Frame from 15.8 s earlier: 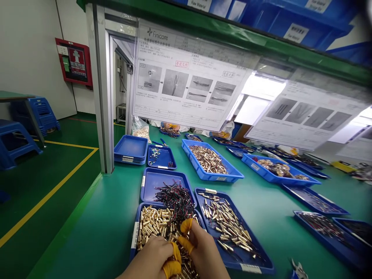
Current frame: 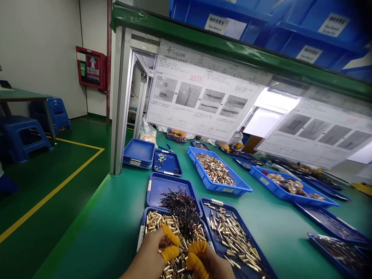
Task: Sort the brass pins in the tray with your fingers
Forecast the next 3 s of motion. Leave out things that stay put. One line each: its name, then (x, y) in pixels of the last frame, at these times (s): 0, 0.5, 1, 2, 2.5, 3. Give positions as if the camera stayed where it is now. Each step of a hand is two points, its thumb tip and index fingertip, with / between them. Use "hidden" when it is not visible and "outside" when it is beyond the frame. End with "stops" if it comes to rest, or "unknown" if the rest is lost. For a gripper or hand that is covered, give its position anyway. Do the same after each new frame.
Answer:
handful of brass pins: (176, 257) (174, 264) (180, 256) (190, 249) (178, 254) (175, 254)
left hand: (176, 251)/(177, 245) (177, 266)/(178, 259) (182, 263)/(185, 258) (176, 249)/(187, 248) (181, 247)/(179, 246) (181, 239)/(177, 239)

